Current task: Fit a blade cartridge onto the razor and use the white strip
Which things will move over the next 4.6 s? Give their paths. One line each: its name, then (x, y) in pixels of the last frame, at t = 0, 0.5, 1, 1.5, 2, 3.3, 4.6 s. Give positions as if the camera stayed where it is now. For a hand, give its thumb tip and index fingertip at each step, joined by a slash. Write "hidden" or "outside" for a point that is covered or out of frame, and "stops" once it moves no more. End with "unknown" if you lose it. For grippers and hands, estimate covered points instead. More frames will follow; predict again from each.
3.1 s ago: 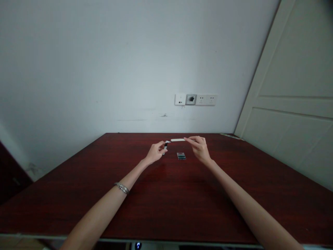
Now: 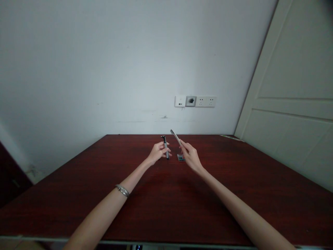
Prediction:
white toothbrush: (180, 142) (175, 148) (178, 146) (176, 148) (176, 147) (183, 142) (179, 146)
left hand: (170, 149)/(169, 145) (171, 150)/(170, 147) (170, 151)/(168, 148) (170, 150)/(169, 147) (170, 150)/(169, 147) (166, 149)/(163, 147) (170, 152)/(166, 150)
right hand: (182, 147)/(178, 140) (177, 151)/(173, 145) (179, 150)/(176, 143) (178, 152)/(174, 145) (179, 152)/(175, 144) (186, 147)/(182, 140) (182, 151)/(177, 144)

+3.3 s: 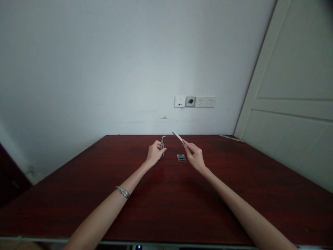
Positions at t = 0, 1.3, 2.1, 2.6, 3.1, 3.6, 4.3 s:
right hand: (186, 147)/(182, 140) (182, 151)/(177, 144) (180, 144)/(177, 142) (181, 143)/(180, 143) stops

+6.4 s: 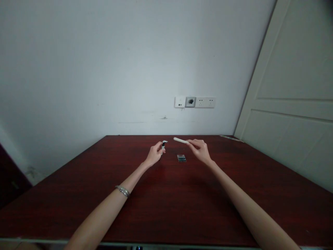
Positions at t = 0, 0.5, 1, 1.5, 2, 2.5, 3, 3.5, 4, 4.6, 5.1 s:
white toothbrush: (187, 142) (178, 145) (178, 144) (178, 144) (175, 146) (173, 146) (175, 145) (175, 145) (176, 144) (180, 144) (182, 143)
right hand: (188, 144)/(185, 143) (183, 148)/(177, 144) (183, 147)/(177, 143) (183, 148)/(176, 143) (181, 148)/(175, 143) (177, 149)/(172, 143) (178, 150)/(173, 144) (180, 150)/(174, 143) (181, 149)/(175, 144) (181, 147)/(179, 144) (183, 145)/(181, 144)

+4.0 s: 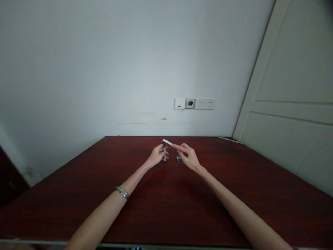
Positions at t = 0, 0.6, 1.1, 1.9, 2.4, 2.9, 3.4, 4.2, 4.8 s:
white toothbrush: (174, 146) (179, 146) (181, 145) (172, 159) (174, 155) (173, 159) (172, 158) (171, 157) (177, 147)
right hand: (179, 151)/(173, 145) (180, 149)/(177, 145) (182, 146)/(180, 146) (171, 156)/(171, 164) (172, 155)/(172, 161) (172, 155)/(172, 162) (171, 156)/(170, 162) (170, 156)/(170, 163) (179, 149)/(174, 149)

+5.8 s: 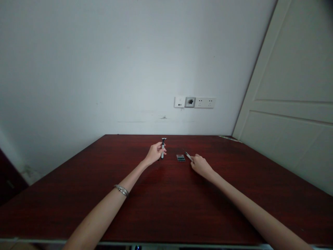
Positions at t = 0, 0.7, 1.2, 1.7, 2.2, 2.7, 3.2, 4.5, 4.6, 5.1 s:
razor blade cartridge: (181, 159) (181, 159) (181, 159) (181, 159) (181, 159) (181, 159) (181, 158) (170, 150) stops
right hand: (193, 162)/(191, 162) (190, 163)/(190, 165) (186, 155)/(185, 157) (182, 157)/(181, 158) (182, 158)/(180, 158) (182, 158)/(181, 158) (183, 156)/(182, 158) (171, 148)/(169, 150) stops

